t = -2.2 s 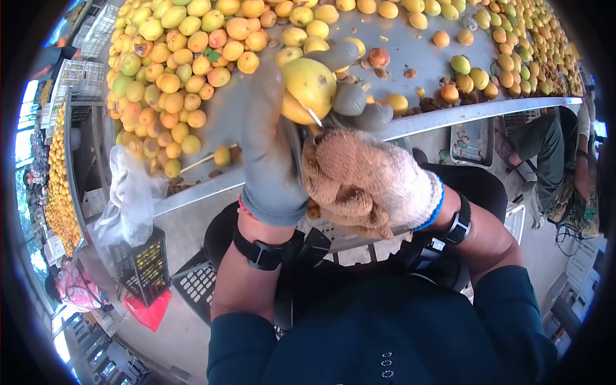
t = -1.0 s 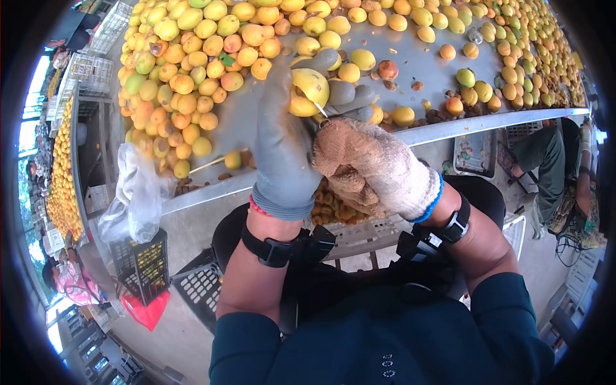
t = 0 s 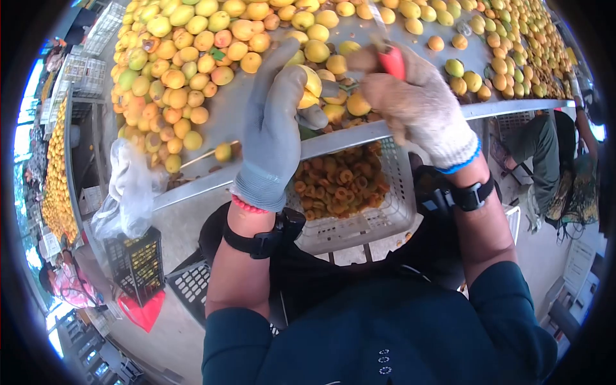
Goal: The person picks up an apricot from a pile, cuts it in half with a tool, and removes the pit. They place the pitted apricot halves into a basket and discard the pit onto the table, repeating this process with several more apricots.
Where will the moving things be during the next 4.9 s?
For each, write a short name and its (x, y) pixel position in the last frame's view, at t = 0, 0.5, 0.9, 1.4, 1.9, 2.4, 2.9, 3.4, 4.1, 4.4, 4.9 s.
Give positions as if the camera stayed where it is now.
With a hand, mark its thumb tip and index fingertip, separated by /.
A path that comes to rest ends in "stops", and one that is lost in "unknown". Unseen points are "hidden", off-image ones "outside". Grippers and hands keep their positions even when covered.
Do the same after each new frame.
red-handled knife: (387, 50) (325, 74) (318, 77) (323, 75) (335, 74) (326, 74) (393, 75) (421, 89) (327, 126) (318, 139) (336, 107)
yellow apricot: (306, 87) (319, 105) (313, 107) (318, 108) (325, 106) (322, 103) (308, 97) (315, 110) (280, 101) (286, 109) (299, 89)
left hand: (289, 70)/(298, 51) (313, 84)/(319, 84) (316, 96)/(312, 83) (319, 102)/(316, 80) (322, 85)/(320, 79) (319, 107)/(318, 88) (294, 86)/(321, 66) (311, 89)/(339, 91) (258, 76)/(298, 71) (242, 77)/(315, 81) (255, 75)/(309, 63)
right hand: (366, 90)/(356, 77) (320, 110)/(327, 115) (325, 130)/(323, 118) (324, 136)/(325, 126) (333, 109)/(336, 97) (323, 126)/(322, 120) (359, 91)/(351, 96) (416, 37)/(400, 43) (322, 143)/(327, 160) (321, 166)/(320, 156) (340, 121)/(332, 148)

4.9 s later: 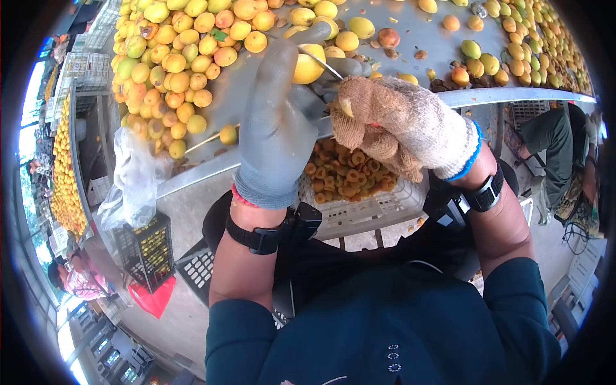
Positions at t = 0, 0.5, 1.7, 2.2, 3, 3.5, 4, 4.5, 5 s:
red-handled knife: (346, 83) (328, 84) (324, 81) (332, 91) (322, 65) (423, 84) (381, 48) (376, 29) (371, 11)
yellow apricot: (304, 64) (300, 67) (301, 58) (312, 67) (296, 48) (292, 79) (335, 64) (330, 49) (323, 56)
left hand: (254, 49)/(315, 36) (254, 46)/(310, 34) (307, 56)/(308, 18) (320, 74)/(313, 29) (271, 51)/(302, 22) (311, 66)/(287, 29) (327, 67)/(311, 37) (345, 53)/(312, 16) (297, 36)/(324, 46)
right hand: (352, 98)/(343, 128) (342, 105)/(327, 128) (335, 109)/(312, 107) (327, 129)/(317, 119) (335, 87)/(320, 125) (434, 12)/(411, 47) outside outside outside

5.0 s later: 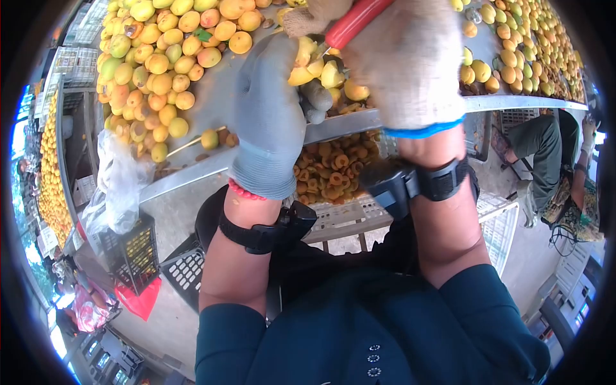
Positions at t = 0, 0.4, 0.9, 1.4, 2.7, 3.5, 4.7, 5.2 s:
red-handled knife: (361, 16) (353, 62) (352, 55) (352, 49) outside (484, 52) (546, 230) (536, 139)
yellow apricot: (307, 63) (317, 78) (320, 73) (332, 70) (314, 61) (380, 107) hidden hidden
left hand: (280, 41)/(309, 51) (301, 41)/(339, 62) (313, 51)/(309, 40) (305, 53)/(328, 57) (303, 45)/(335, 55) (385, 80)/(404, 93) (428, 171)/(428, 160) (420, 188)/(422, 178)
right hand: outside outside outside outside (383, 39)/(368, 13) (486, 25)/(454, 23) (533, 231)/(528, 227) (521, 154)/(516, 150)

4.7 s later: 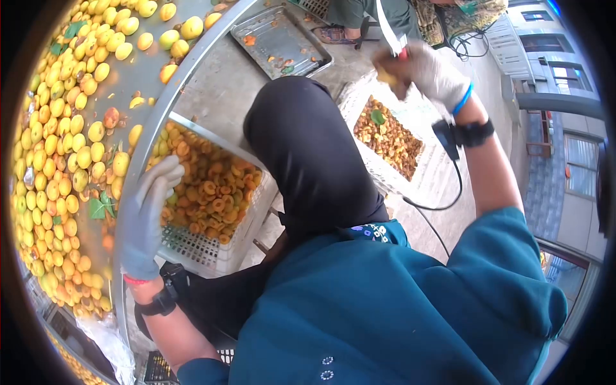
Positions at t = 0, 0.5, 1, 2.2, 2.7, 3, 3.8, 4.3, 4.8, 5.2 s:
red-handled knife: (399, 49) (200, 28) (91, 158) (76, 240) (78, 238) (74, 241) (76, 240) (68, 243) (73, 244) (68, 242)
yellow apricot: hidden hidden (100, 165) (59, 231) (58, 234) (62, 234) (66, 231) (63, 234) (72, 226) (55, 236)
left hand: (161, 178)/(172, 161) (169, 193)/(179, 178) (115, 202)/(132, 199) (60, 246)/(49, 207) (54, 248)/(51, 209) (57, 244)/(57, 209) (55, 240)/(62, 205) (50, 245)/(61, 207) (59, 236)/(69, 205) (53, 260)/(51, 220)
right hand: (382, 66)/(378, 70) (199, 59)/(203, 60) (108, 168)/(103, 153) (78, 247)/(91, 257) (80, 243)/(101, 257) (79, 258)/(101, 264) (82, 249)/(97, 258) (69, 243)/(86, 262) (78, 255)/(94, 260) (71, 248)/(93, 264)

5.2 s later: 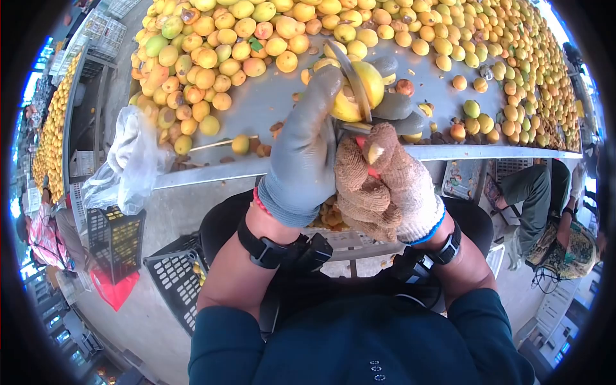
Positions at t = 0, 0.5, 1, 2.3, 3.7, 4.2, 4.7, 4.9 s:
red-handled knife: (366, 125) (405, 93) (386, 110) (409, 161) (409, 79) (422, 80) (433, 84) (423, 100)
yellow apricot: (356, 91) (373, 114) (365, 133) (381, 160) (369, 98) (372, 109) (365, 123) (357, 131)
left hand: (325, 93)/(353, 71) (366, 111)/(374, 91) (351, 106)/(374, 85) (382, 141)/(388, 117) (352, 81)/(376, 95) (358, 85)/(379, 104) (357, 99)/(371, 108) (346, 103)/(365, 112)
right hand: (371, 139)/(357, 176) (382, 117)/(388, 111) (383, 125)/(369, 140) (515, 78)/(473, 110) (383, 98)/(383, 101) (395, 98)/(389, 116) (408, 102)/(396, 108) (394, 119)/(395, 109)

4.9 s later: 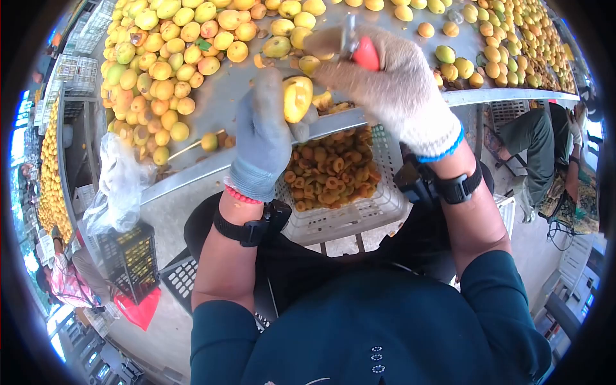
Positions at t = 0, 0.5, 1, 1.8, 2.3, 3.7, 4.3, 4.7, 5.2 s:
red-handled knife: (356, 45) (345, 89) (282, 33) (316, 113) (322, 128) (302, 86) (297, 110) (293, 106) (299, 105)
yellow apricot: (296, 98) (322, 152) hidden hidden hidden hidden hidden hidden hidden
yellow apricot: (301, 38) (301, 38) (293, 36) (241, 82) (250, 84) (273, 71) (276, 81) (278, 85) (270, 74)
left hand: (271, 73)/(305, 78) (320, 131)/(327, 149) (329, 131)/(330, 117) (226, 98)/(253, 41) (230, 102)/(259, 48) (270, 81)/(287, 59) (251, 69)/(298, 67) (259, 67)/(298, 66) (244, 65)/(276, 53)
right hand: (323, 74)/(330, 64) (347, 100)/(350, 94) (299, 43)/(305, 29) (308, 136)/(308, 139) (309, 160)/(305, 164) (306, 103)/(295, 155) (290, 130)/(285, 150) (290, 127)/(286, 151) (293, 129)/(293, 160)

